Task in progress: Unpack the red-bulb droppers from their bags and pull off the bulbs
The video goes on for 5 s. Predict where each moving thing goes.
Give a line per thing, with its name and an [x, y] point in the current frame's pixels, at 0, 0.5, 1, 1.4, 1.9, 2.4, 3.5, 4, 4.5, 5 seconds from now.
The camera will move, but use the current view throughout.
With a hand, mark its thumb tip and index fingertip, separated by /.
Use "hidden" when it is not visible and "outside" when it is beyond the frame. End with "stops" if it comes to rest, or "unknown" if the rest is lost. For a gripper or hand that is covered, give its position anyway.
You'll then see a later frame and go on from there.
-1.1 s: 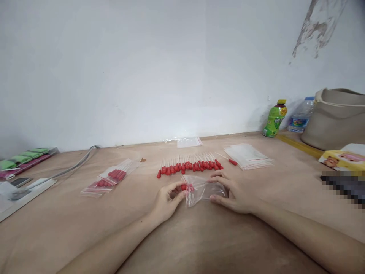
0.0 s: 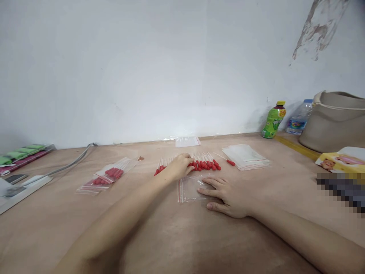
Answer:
clear zip bag: [197, 190] [194, 194] [200, 201] [202, 189] [245, 157] stops
clear zip bag: [120, 170] [120, 170] [120, 170] [120, 170] [120, 170] [120, 170] [120, 170] [119, 170] [119, 170] [178, 189]
red-bulb dropper: [228, 161] [228, 161] [228, 161] [228, 161] [228, 161] [228, 161] [218, 165] [218, 165] [218, 165] hidden
left hand: [194, 167]/[195, 167] [180, 209]/[189, 197] [181, 215]/[191, 209] [176, 204]/[180, 181] unknown
right hand: [210, 208]/[199, 192] [211, 212]/[199, 196] [209, 185]/[210, 180] [215, 173]/[219, 176] [257, 155]/[261, 154] [228, 158]/[230, 159] [204, 194]/[202, 188] [202, 209]/[194, 191] [202, 209]/[195, 191] [205, 205]/[201, 177]

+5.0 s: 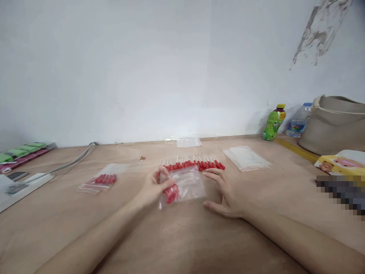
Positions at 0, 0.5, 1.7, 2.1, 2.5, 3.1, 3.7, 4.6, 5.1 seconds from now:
clear zip bag: [184, 186] [201, 204] [211, 206] [212, 212] [208, 211] [207, 211] [207, 210] [199, 196] [200, 197]
left hand: [175, 178]/[166, 175] [190, 195]/[183, 185] [191, 196]/[186, 182] [191, 198]/[186, 185] [187, 191]/[186, 187] [185, 192]/[184, 199] [182, 191]/[180, 197] [189, 199]/[194, 190] [189, 201]/[196, 190]
right hand: [207, 204]/[203, 177] [205, 210]/[200, 197] [193, 188]/[185, 193] [190, 192]/[183, 195] [190, 187]/[187, 191] [191, 188]/[191, 193] [196, 190]/[190, 190] [209, 199]/[205, 188] [211, 198]/[207, 191]

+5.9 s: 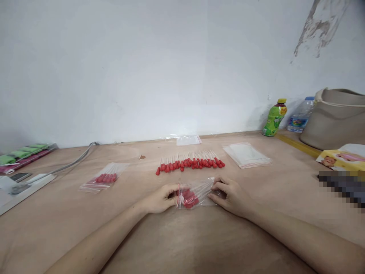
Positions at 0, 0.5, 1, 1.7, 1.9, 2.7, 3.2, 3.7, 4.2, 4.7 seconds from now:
small bunch of red-bulb droppers: hidden hidden hidden [184, 192] [183, 192] [180, 192] [150, 166] [162, 160] [162, 155] [160, 163]
left hand: [185, 199]/[193, 189] [188, 203]/[196, 188] [179, 194]/[187, 189] [181, 191]/[191, 187] [182, 197]/[192, 188] [183, 200]/[189, 192] [148, 165]/[150, 163] [164, 161]/[166, 159] [164, 157]/[164, 156] [162, 166]/[164, 157]

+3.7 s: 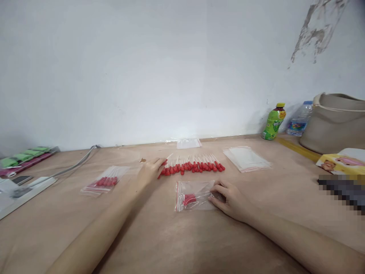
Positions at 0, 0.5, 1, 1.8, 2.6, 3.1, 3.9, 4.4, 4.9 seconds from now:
small bunch of red-bulb droppers: [163, 163] [163, 159] [161, 166] [145, 166] [156, 162] hidden hidden hidden hidden
red-bulb dropper: hidden hidden hidden hidden hidden [188, 197] [167, 179] [163, 151] [169, 167]
left hand: [164, 164]/[167, 162] [165, 160]/[165, 159] [163, 169]/[164, 160] [145, 170]/[147, 165] [162, 160]/[161, 162] [183, 199]/[189, 196] [160, 177]/[163, 175] [156, 155]/[157, 149] [173, 169]/[173, 161]

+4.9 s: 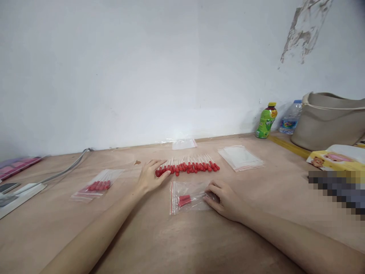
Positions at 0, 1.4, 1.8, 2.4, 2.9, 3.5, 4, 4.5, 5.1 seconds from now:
clear zip bag: [192, 197] [191, 196] [190, 199] [191, 199] [191, 205] [200, 212] [230, 151] [236, 157] [241, 159]
pair of red-bulb droppers: [188, 199] [143, 168] [170, 161] [169, 169] hidden hidden hidden hidden hidden
left hand: [167, 171]/[167, 162] [141, 170]/[142, 166] [171, 160]/[175, 158] [175, 174]/[178, 172] [173, 216]/[181, 199] [173, 221]/[183, 200] [169, 207]/[176, 187] [162, 195]/[166, 186] [107, 182]/[105, 183]
right hand: [207, 198]/[207, 196] [207, 198]/[205, 196] [207, 199]/[205, 197] [207, 198]/[205, 196] [206, 205]/[198, 190] [202, 195]/[207, 191] [243, 155]/[248, 159] [238, 163]/[241, 161] [211, 201]/[208, 198]

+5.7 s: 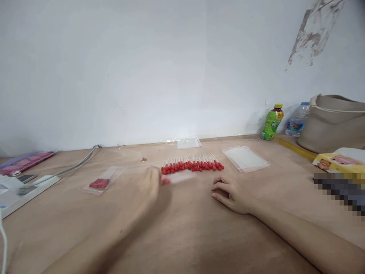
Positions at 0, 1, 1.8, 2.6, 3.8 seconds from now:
clear zip bag: [174, 179] [208, 199] [207, 205] [205, 207] [200, 205]
left hand: [162, 176]/[160, 181] [191, 203]/[186, 208] [189, 194]/[191, 197] [187, 192]/[188, 200] [179, 193]/[186, 195]
right hand: [216, 195]/[213, 194] [211, 198]/[204, 187] [193, 190]/[189, 192] [193, 189]/[189, 193] [211, 206]/[211, 195]

